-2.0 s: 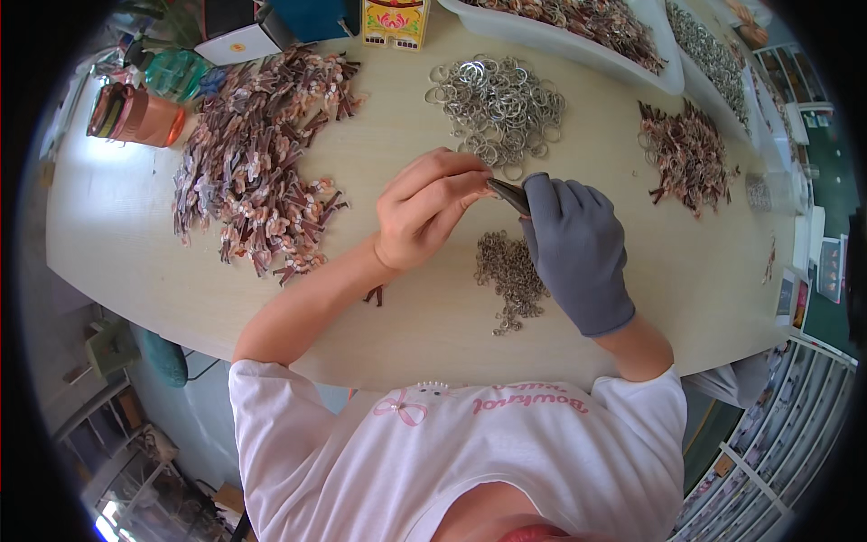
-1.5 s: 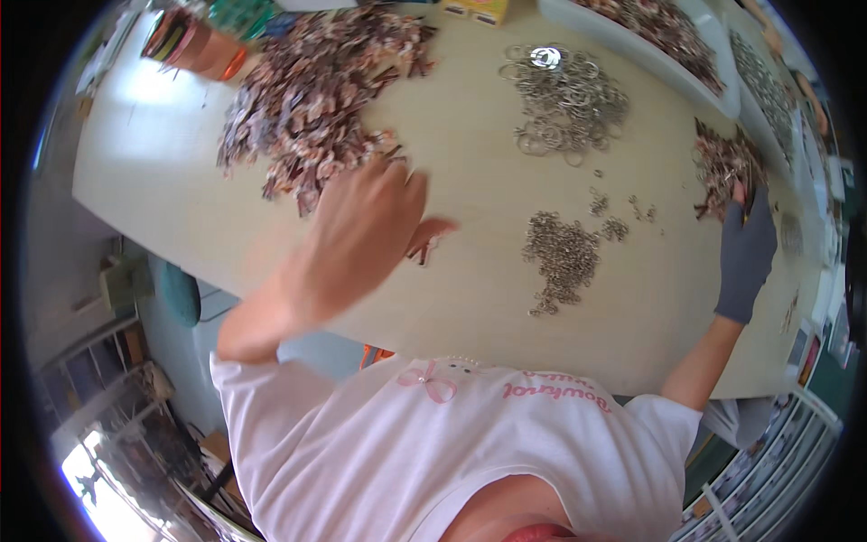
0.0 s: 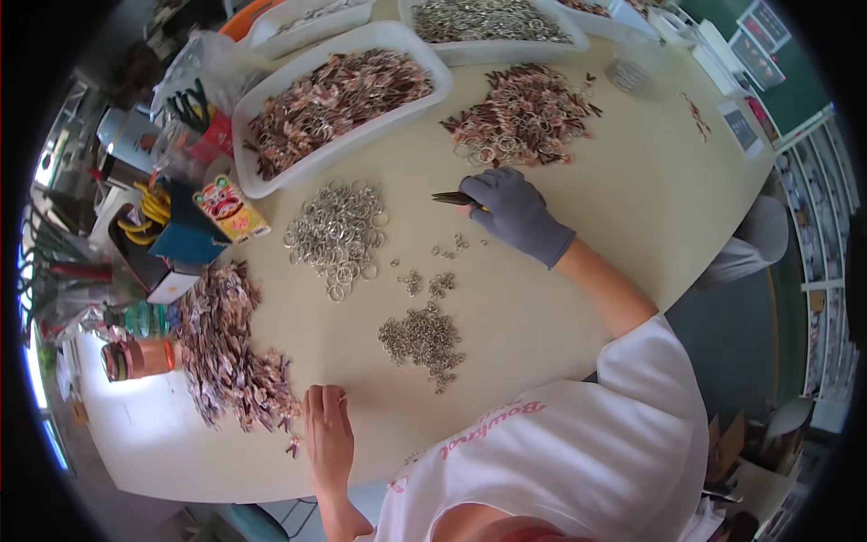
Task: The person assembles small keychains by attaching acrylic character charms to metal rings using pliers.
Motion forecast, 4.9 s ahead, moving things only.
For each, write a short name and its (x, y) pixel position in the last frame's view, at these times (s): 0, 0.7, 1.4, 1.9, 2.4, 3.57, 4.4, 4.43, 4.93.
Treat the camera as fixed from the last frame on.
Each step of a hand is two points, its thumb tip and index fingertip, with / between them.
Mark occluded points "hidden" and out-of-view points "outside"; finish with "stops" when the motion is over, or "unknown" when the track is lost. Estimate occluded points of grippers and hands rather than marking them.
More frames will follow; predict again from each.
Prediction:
yellow-handled pliers: (457, 199) (442, 242) (438, 250) (438, 254) (399, 202) (387, 229) (385, 233) (385, 234) (430, 150)
acrylic character charm: hidden (339, 340) (373, 316) (375, 314) (340, 292) (339, 290) (334, 291) (333, 291) (300, 309)
silver key ring: hidden hidden hidden hidden hidden (371, 257) (371, 263) (370, 264) (350, 282)
left hand: (338, 403)/(339, 394) (327, 339)/(331, 337) (417, 301)/(403, 291) (412, 306)/(400, 301) (374, 281)/(371, 282) (375, 281)/(374, 277) (372, 280)/(370, 277) (369, 280)/(368, 276) (341, 287)/(337, 280)
right hand: (470, 211)/(470, 195) (433, 263)/(434, 254) (425, 285)/(421, 264) (425, 285)/(426, 271) (397, 218)/(393, 200) (380, 248)/(379, 247) (379, 253)/(379, 254) (379, 255)/(380, 254) (417, 179)/(415, 172)

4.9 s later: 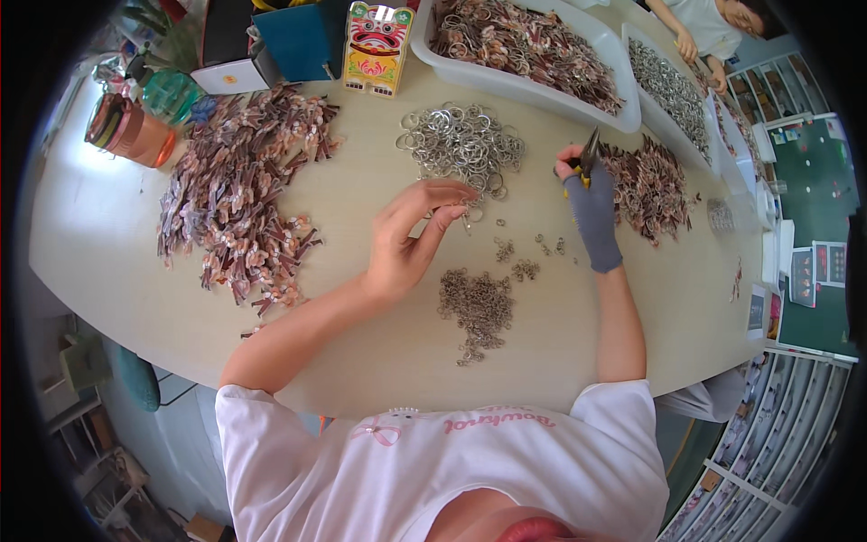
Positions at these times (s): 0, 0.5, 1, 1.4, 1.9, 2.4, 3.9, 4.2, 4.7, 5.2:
yellow-handled pliers: (587, 159) (497, 219) (490, 223) (491, 222) (623, 207) (591, 258) (549, 228) (545, 226) (535, 222) (524, 175)
acrylic character charm: (447, 207) (454, 211) (454, 219) (454, 217) (609, 222) hidden hidden hidden hidden hidden
acrylic character charm: hidden hidden hidden hidden hidden (390, 253) (470, 241) (473, 250) (475, 246) (442, 213)
silver key ring: (473, 213) (474, 210) (464, 219) (466, 222) (607, 189) hidden hidden hidden hidden hidden
left hand: (457, 210)/(461, 201) (454, 209)/(455, 203) (456, 217)/(458, 212) (461, 216)/(461, 209) (390, 270)/(389, 254) (367, 255)/(378, 234) (485, 245)/(485, 235) (495, 259)/(493, 242) (493, 259)/(485, 247) (463, 217)/(459, 208)
right hand: (557, 170)/(560, 164) (503, 237)/(511, 210) (497, 245)/(508, 227) (496, 237)/(511, 225) (616, 206)/(628, 201) (579, 263)/(590, 250) (517, 248)/(524, 230) (510, 251)/(521, 232) (507, 244)/(517, 231) (508, 186)/(516, 175)

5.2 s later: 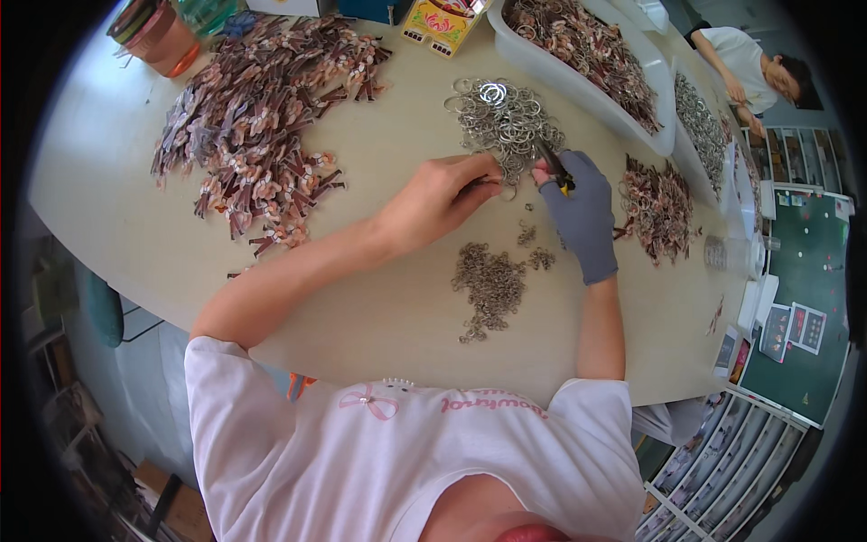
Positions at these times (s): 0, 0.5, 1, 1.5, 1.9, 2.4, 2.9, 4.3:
yellow-handled pliers: (555, 167) (572, 166) (569, 173) (570, 183) (566, 194) (574, 173) (512, 208) (625, 223)
acrylic character charm: (481, 183) (488, 191) (490, 192) (482, 183) (485, 178) (480, 177) (482, 197) (595, 190)
silver key ring: hidden (534, 168) (529, 175) (528, 179) (509, 185) (510, 188) (492, 210) hidden
left hand: (494, 192)/(491, 182) (501, 201)/(503, 190) (508, 203)/(508, 191) (499, 192)/(501, 182) (494, 187)/(497, 179) (482, 182)/(488, 173) (486, 200)/(492, 191) (432, 198)/(450, 157)
right hand: (538, 173)/(547, 165) (547, 177)/(545, 175) (543, 183)/(540, 179) (547, 192)/(546, 186) (553, 206)/(552, 180) (558, 179)/(564, 167) (520, 230)/(529, 202) (609, 223)/(617, 213)

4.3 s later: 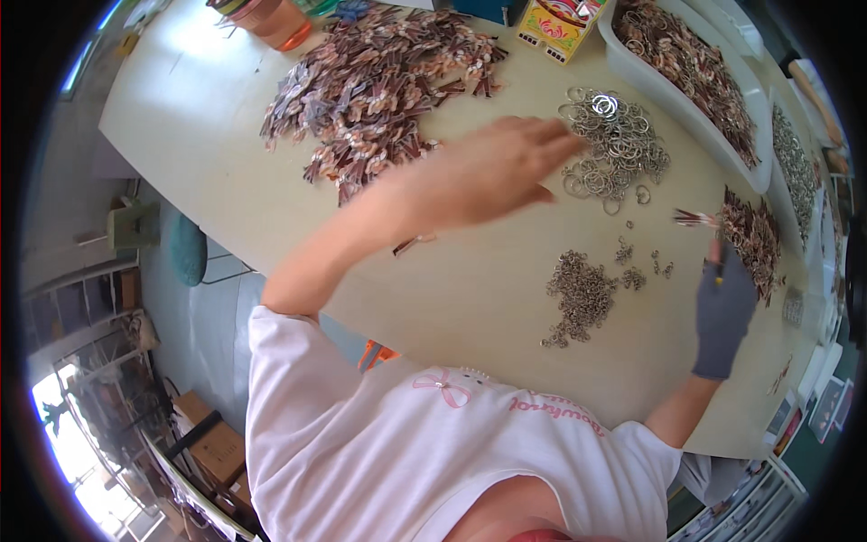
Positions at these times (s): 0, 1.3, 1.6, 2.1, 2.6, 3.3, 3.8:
yellow-handled pliers: (719, 257) (648, 236) (643, 238) (652, 258) (659, 256) (661, 266) (658, 202)
acrylic character charm: hidden (439, 152) (560, 173) (602, 237) (605, 246) (605, 249) (598, 220)
left hand: (545, 196)/(566, 159) (446, 167)/(450, 152) (571, 187)/(569, 186) (605, 251)/(608, 241) (617, 267)/(614, 249) (618, 276)/(614, 262) (605, 235)/(603, 224)
right hand: (705, 255)/(714, 247) (633, 248)/(649, 242) (625, 238)/(639, 235) (622, 256)/(627, 238) (628, 259)/(631, 235) (633, 264)/(635, 243) (646, 208)/(660, 194)

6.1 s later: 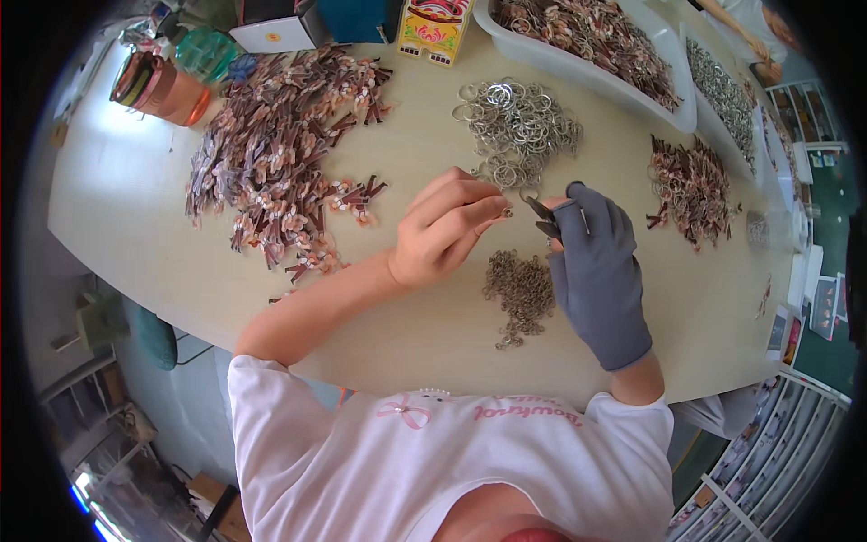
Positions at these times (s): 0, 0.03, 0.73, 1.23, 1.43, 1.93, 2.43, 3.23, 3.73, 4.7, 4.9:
yellow-handled pliers: (546, 218) (545, 220) (517, 225) (518, 229) (557, 217) (647, 214) (618, 253) (586, 226) (583, 224) (547, 158) (578, 157)
acrylic character charm: (493, 214) (493, 214) (484, 217) (483, 221) (513, 203) hidden hidden hidden hidden hidden hidden
acrylic character charm: hidden hidden hidden hidden hidden (333, 189) (449, 165) (523, 229) (535, 245) (494, 177) (490, 181)
silver key ring: (505, 213) (505, 213) (496, 220) (491, 224) hidden hidden hidden hidden hidden hidden hidden
left hand: (497, 214)/(501, 201) (497, 214)/(500, 201) (492, 215)/(495, 200) (492, 222)/(495, 207) (513, 225)/(523, 188) (338, 199)/(332, 181) (452, 154)/(445, 145) (537, 244)/(547, 218) (548, 266)/(544, 244) (501, 186)/(502, 176) (502, 188)/(504, 177)
right hand: (557, 251)/(550, 204) (557, 249)/(550, 203) (543, 246)/(539, 221) (539, 241)/(546, 234) (561, 234)/(569, 220) (634, 219)/(637, 215) (604, 261)/(620, 253) (559, 244)/(570, 217) (557, 259)/(563, 230) (543, 166)/(550, 148) (550, 164)/(560, 156)

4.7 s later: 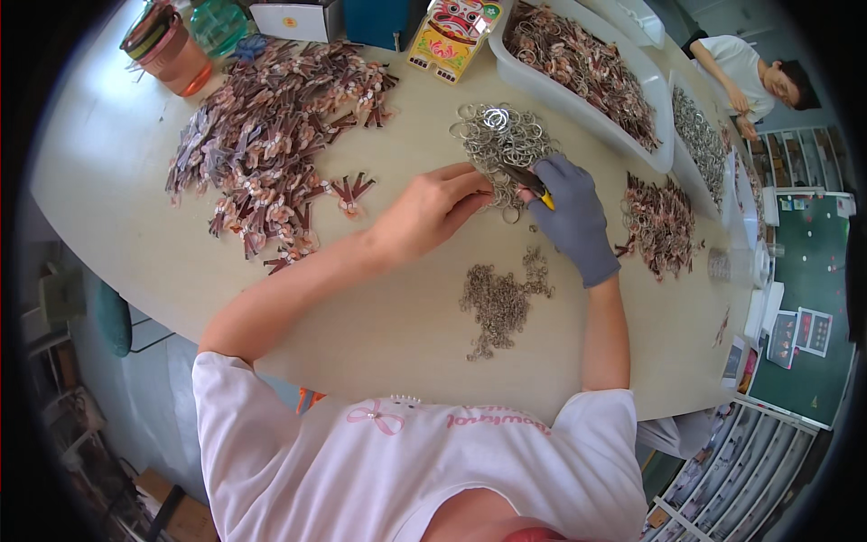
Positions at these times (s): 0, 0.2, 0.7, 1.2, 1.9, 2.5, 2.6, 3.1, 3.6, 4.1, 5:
yellow-handled pliers: (530, 182) (560, 183) (552, 177) (558, 176) (561, 178) (564, 202) (575, 203) (610, 220) (506, 203) (501, 214) (590, 246)
acrylic character charm: (481, 194) (477, 197) (479, 206) (482, 200) (486, 204) (470, 190) (467, 181) (470, 193) (468, 196) (464, 199) hidden
silver key ring: hidden (536, 184) (518, 192) (520, 193) (522, 198) (497, 197) (488, 194) (489, 201) (483, 202) (479, 203) hidden
left hand: (486, 203)/(489, 193) (487, 205)/(490, 195) (494, 211)/(496, 202) (496, 207)/(497, 198) (501, 213)/(501, 204) (487, 189)/(492, 178) (484, 182)/(488, 172) (489, 196)/(492, 185) (476, 198)/(479, 183) (475, 204)/(476, 186) (327, 218)/(328, 203)
right hand: (525, 189)/(534, 173) (534, 187)/(544, 181) (523, 190)/(529, 183) (529, 191)/(533, 186) (531, 192)/(539, 186) (540, 215)/(548, 203) (558, 213)/(563, 205) (599, 214)/(595, 214) (511, 221)/(528, 206) (505, 234)/(521, 221) (580, 253)/(588, 247)

